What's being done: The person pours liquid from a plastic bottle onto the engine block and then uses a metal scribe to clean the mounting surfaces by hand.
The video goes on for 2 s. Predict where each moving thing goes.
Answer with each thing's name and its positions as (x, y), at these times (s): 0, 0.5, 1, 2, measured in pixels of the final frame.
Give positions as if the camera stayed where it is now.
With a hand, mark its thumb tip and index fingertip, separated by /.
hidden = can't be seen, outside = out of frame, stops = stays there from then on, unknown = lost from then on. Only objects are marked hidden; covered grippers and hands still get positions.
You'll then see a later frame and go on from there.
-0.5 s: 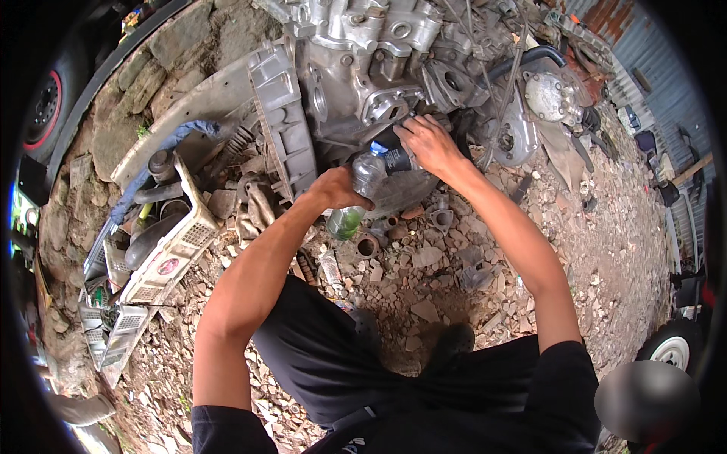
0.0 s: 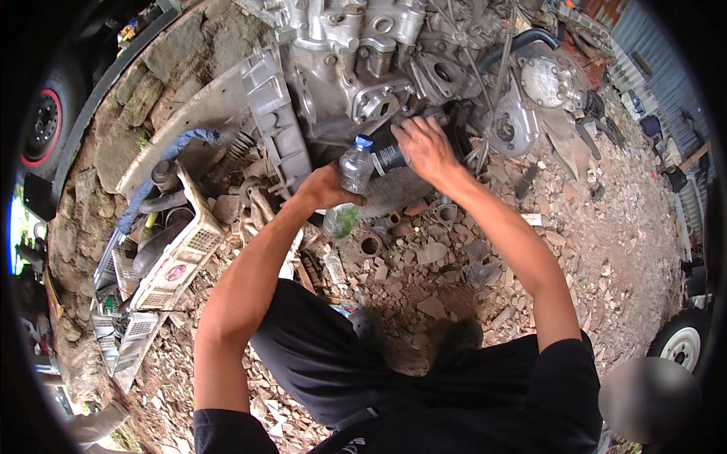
clear plastic bottle with blue cap: (349, 187) (339, 187) (333, 188) (319, 198)
left hand: (365, 204)/(349, 172) (355, 206)/(340, 173) (349, 207)/(329, 175) (334, 212)/(316, 189)
right hand: (409, 141)/(399, 125) (388, 141)/(386, 125) (383, 139)/(380, 123) (363, 150)/(359, 136)

